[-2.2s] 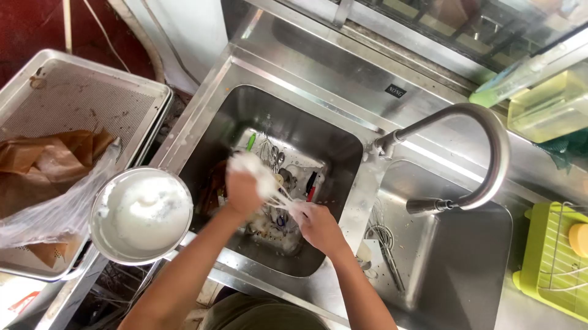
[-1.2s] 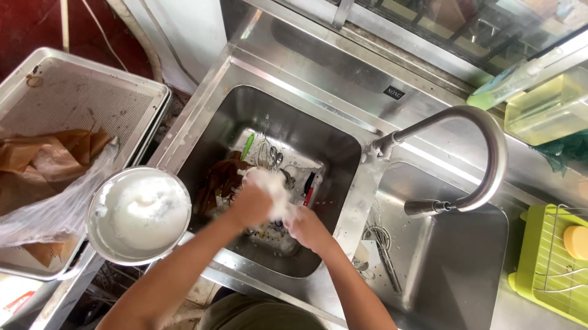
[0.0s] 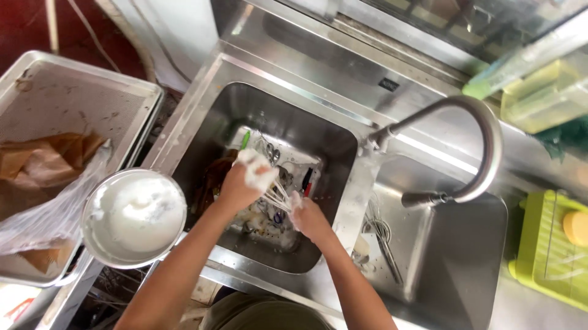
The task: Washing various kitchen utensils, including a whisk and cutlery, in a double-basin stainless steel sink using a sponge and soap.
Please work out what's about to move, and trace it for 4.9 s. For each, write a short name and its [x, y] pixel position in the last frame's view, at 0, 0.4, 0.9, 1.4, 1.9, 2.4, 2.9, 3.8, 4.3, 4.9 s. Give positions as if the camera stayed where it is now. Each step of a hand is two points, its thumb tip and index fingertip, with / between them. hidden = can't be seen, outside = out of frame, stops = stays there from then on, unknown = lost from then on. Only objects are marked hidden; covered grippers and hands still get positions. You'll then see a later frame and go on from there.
soapy orange sponge: [259, 171] [250, 186] [138, 195] [145, 211] [134, 236] [147, 217] [133, 188] [286, 199] [269, 172] [233, 143]
pink-handled whisk: [288, 204] [294, 212] [352, 263] hidden hidden hidden hidden [362, 254] stops
black-handled santoku knife: [306, 180] [306, 180] [306, 180] [306, 180] [306, 180] [320, 185] [282, 187] [302, 175] [293, 190] [359, 203]
left hand: [265, 170]/[261, 168] [257, 165]/[256, 178] [145, 202]/[143, 195] [152, 232]/[146, 227] [150, 234]/[144, 225] [155, 217]/[140, 200] [140, 204]/[133, 192] [290, 206]/[293, 183] [274, 171]/[273, 168] [240, 159]/[237, 151]
right hand: [293, 198]/[293, 215] [299, 221]/[293, 201] [350, 269]/[348, 269] [305, 184]/[303, 179] [314, 191]/[314, 189] [319, 202]/[318, 197] [309, 203]/[313, 203] [309, 204]/[300, 204] [308, 212]/[298, 209] [355, 243]/[353, 227]

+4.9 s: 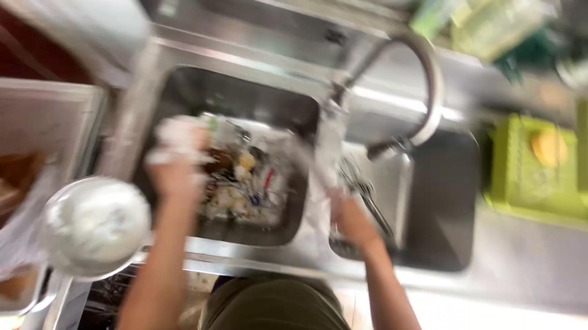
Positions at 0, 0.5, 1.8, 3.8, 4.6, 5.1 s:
soapy orange sponge: [187, 139] [130, 200] [115, 247] [193, 144] [127, 227] [120, 243]
small red-handled knife: [269, 176] [269, 176] hidden [338, 184] hidden hidden
left hand: [198, 154]/[193, 146] [130, 194]/[125, 193] [140, 225]/[135, 216] [193, 151]/[192, 152] [150, 236]/[136, 226] [130, 247]/[130, 223]
right hand: [331, 212]/[326, 197] [327, 228]/[327, 225] [294, 180]/[298, 182] [334, 203]/[333, 197] [276, 184]/[280, 184] [249, 177]/[249, 177]

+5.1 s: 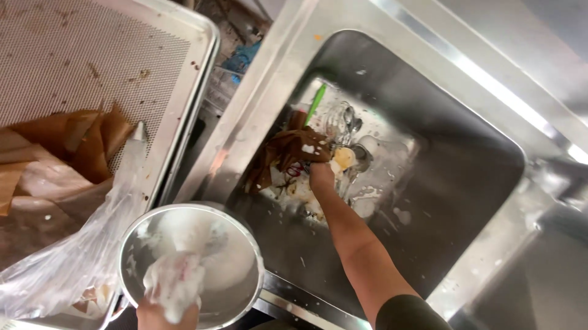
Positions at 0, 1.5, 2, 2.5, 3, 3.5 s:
soapy orange sponge: [176, 280] [420, 307] [385, 243] [405, 288] [376, 254] outside
large chef's knife: hidden [416, 275] [399, 280] [399, 266] [441, 257] [446, 278]
left hand: [187, 283]/[195, 254] [436, 321]/[435, 299] [399, 255]/[403, 243] [420, 282]/[421, 269] [377, 253]/[390, 250] outside
right hand: [316, 172]/[314, 172] outside/[403, 329] outside/[399, 328] outside [438, 329]/[421, 305] outside

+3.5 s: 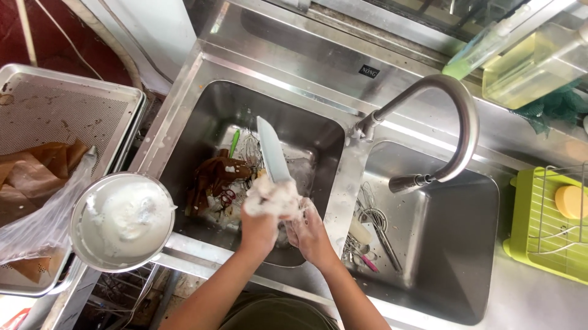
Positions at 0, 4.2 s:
soapy orange sponge: [276, 199] [170, 182]
left hand: [287, 190]/[282, 201] [193, 185]/[200, 169]
right hand: [292, 215]/[289, 208] [267, 136]/[267, 146]

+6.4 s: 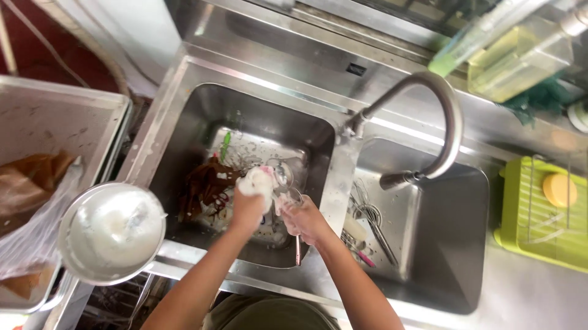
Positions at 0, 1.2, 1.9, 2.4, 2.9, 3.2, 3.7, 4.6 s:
soapy orange sponge: [260, 182] [243, 209] [262, 175] [259, 184] [256, 177] [220, 175] [249, 196] [273, 187]
bunch of metal spoons: [291, 202] [371, 227] [303, 202] [296, 198] [299, 207] [369, 209] [360, 250] [296, 207]
left hand: [263, 196]/[266, 181] [248, 214]/[250, 211] [276, 187]/[272, 182] [263, 167]/[267, 166] [259, 179]/[259, 166] [228, 172]/[227, 174] [262, 204]/[257, 204] [283, 194]/[280, 186]
right hand: [281, 199]/[284, 202] [366, 226]/[361, 226] [296, 206]/[296, 210] [293, 208]/[290, 207] [297, 212]/[291, 204] [364, 219]/[365, 219] [358, 247]/[357, 249] [298, 210]/[286, 211]

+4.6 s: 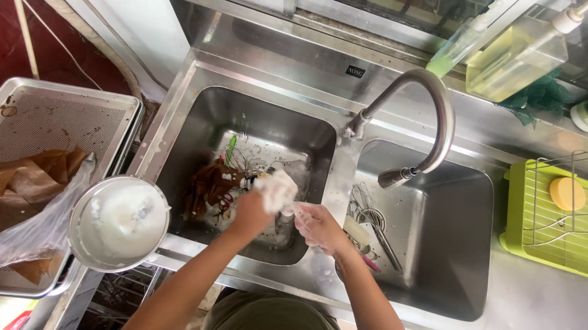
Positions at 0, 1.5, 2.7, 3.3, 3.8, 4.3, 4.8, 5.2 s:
soapy orange sponge: [275, 191] [133, 191] [139, 229] [246, 179] [270, 178] [268, 177] [261, 176] [296, 202]
bunch of metal spoons: [296, 211] [356, 251] hidden hidden hidden hidden hidden hidden
small metal mesh strainer: [279, 175] [279, 175] [294, 173] [263, 210] [287, 218] [284, 210] [295, 177] [332, 222]
left hand: [284, 197]/[281, 190] [142, 179]/[138, 192] [149, 235]/[147, 220] [250, 195]/[247, 189] [277, 185]/[275, 173] [267, 164]/[260, 159] [262, 165]/[261, 166] [301, 206]/[293, 201]
right hand: [298, 214]/[286, 215] [359, 257]/[359, 256] [302, 187]/[304, 186] [258, 209]/[252, 204] [274, 208]/[272, 213] [267, 198]/[266, 209] [288, 193]/[290, 189] [333, 222]/[333, 224]

